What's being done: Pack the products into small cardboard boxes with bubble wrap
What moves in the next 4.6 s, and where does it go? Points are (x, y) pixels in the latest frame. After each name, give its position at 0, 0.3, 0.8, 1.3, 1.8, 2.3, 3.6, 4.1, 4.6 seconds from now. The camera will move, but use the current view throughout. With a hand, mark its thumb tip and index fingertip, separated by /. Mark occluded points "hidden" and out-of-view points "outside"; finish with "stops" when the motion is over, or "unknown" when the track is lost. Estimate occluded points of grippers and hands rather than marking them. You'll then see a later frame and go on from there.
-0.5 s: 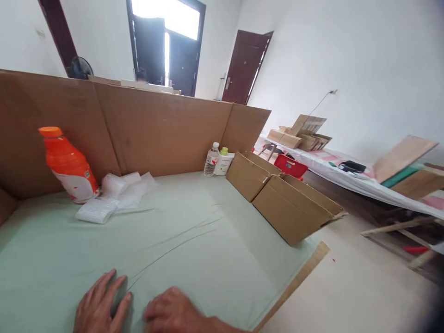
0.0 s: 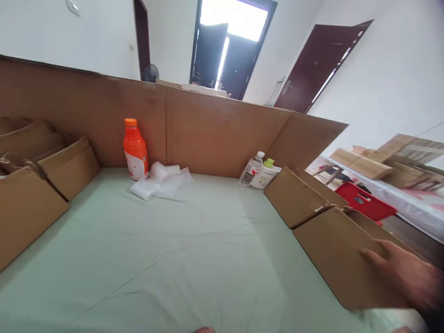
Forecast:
cardboard box with white product: (288, 257) (242, 251) (184, 244) (201, 219) (210, 203) (206, 199) stops
long bubble wrap strip: (144, 190) (144, 190) (144, 190) (144, 190) (144, 190) (128, 187) (127, 260) stops
folded bubble wrap piece: (160, 172) (160, 172) (160, 172) (160, 172) (160, 172) (160, 172) (149, 154) (112, 210) (111, 208)

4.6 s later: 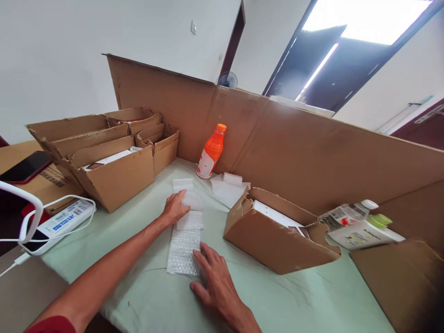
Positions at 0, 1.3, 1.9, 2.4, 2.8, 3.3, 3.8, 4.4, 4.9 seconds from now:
long bubble wrap strip: (185, 250) (178, 262) (178, 248) (172, 251) (171, 251) (176, 268) (173, 287) (200, 308) (317, 228)
left hand: (190, 206)/(188, 193) (152, 309)/(163, 317) (161, 268)/(170, 264) (152, 283)/(165, 271) (154, 271)/(161, 255) (160, 271)/(166, 259) (167, 285)/(164, 253) (181, 319)/(208, 296) (213, 244)/(213, 235)
right hand: (196, 284)/(192, 254) (186, 203)/(182, 203) (198, 299)/(193, 280) (181, 282)/(174, 277) (177, 290)/(168, 277) (183, 305)/(176, 284) (184, 302)/(184, 282) (213, 321)/(212, 287) (343, 236)/(332, 232)

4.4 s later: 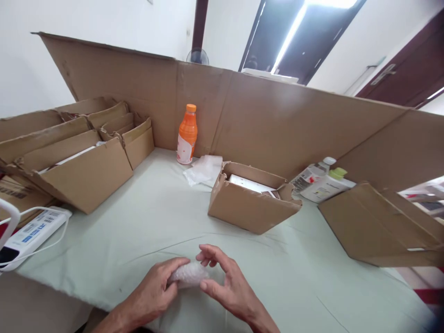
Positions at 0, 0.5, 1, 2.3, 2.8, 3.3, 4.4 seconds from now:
cardboard box with white product: (251, 199) (251, 199) (251, 199) (251, 199) (251, 199) (240, 224) (153, 143)
long bubble wrap strip: (188, 274) (276, 183) (236, 175) (230, 179) (228, 180) (204, 211) hidden
left hand: (173, 287)/(196, 264) (196, 220)/(198, 213) (195, 223)/(199, 216) (195, 224)/(199, 218) (210, 210)/(209, 193) (199, 252)/(192, 220) (157, 173)/(155, 163)
right hand: (197, 280)/(196, 254) (295, 184)/(289, 184) (239, 170)/(237, 168) (231, 171)/(229, 174) (278, 222)/(286, 213) (261, 246)/(264, 237) (162, 175)/(162, 167)

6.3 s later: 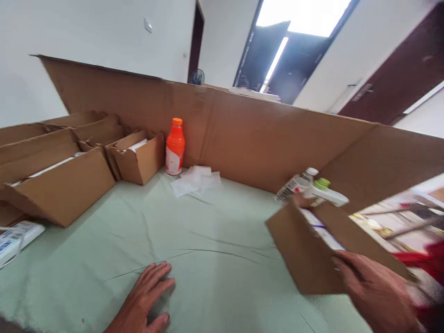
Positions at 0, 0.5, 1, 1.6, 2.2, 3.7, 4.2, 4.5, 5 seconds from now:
cardboard box with purple tissue packs: (330, 250) (250, 285) (189, 228) (168, 220) (159, 213) (167, 205) stops
flat bubble wrap sheet: (193, 182) (193, 182) (193, 182) (191, 179) (232, 216) (232, 296) (174, 179) (176, 193) (181, 195)
left hand: (162, 310)/(175, 281) (175, 281)/(175, 241) (155, 229)/(151, 214) (140, 219)/(134, 214) (139, 223)/(134, 214) (199, 313)/(211, 301) (141, 170)/(149, 158) (149, 181)/(155, 174) unknown
right hand: (333, 257)/(327, 257) (310, 313)/(301, 298) (225, 253)/(220, 239) (196, 182)/(193, 175) (237, 270)/(236, 255) (252, 274)/(248, 276) (208, 183)/(208, 177) (205, 195)/(202, 187) (207, 193)/(204, 188)

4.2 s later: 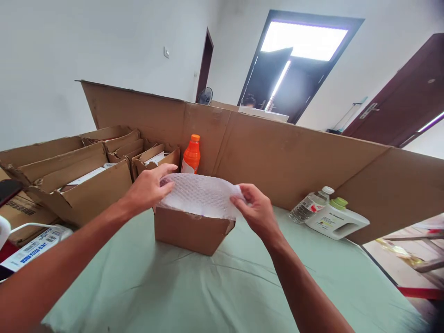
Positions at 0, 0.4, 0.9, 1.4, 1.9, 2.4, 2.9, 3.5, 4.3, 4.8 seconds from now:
cardboard box with purple tissue packs: (193, 227) (193, 227) (193, 227) (193, 227) (194, 218) (157, 226) (126, 195) (122, 195) stops
flat bubble wrap sheet: (200, 195) (197, 207) (201, 210) (205, 208) (195, 205) (155, 217) (124, 187) (123, 187) (121, 191) (181, 164)
left hand: (172, 186)/(176, 174) (173, 194)/(177, 188) unknown
right hand: (232, 200)/(232, 194) (225, 211)/(221, 202) (227, 209)/(224, 204) (235, 209)/(226, 207) (214, 241)/(217, 230) (187, 225)/(186, 215) (151, 219)/(153, 201) (109, 328)/(109, 287) (124, 184)/(135, 181) (187, 155)/(191, 162)

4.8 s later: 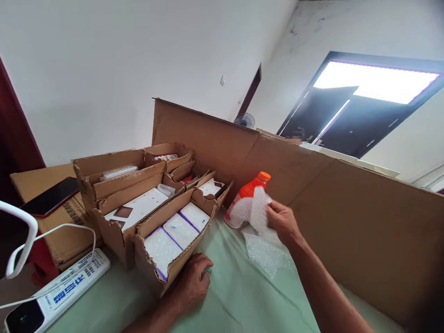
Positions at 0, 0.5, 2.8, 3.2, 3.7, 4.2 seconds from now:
flat bubble wrap sheet: (253, 217) (267, 249) (267, 249) (267, 249) hidden hidden
right hand: (259, 203)/(256, 211) (220, 189)/(219, 188) (266, 284)/(253, 281) (257, 201)/(249, 197) unknown

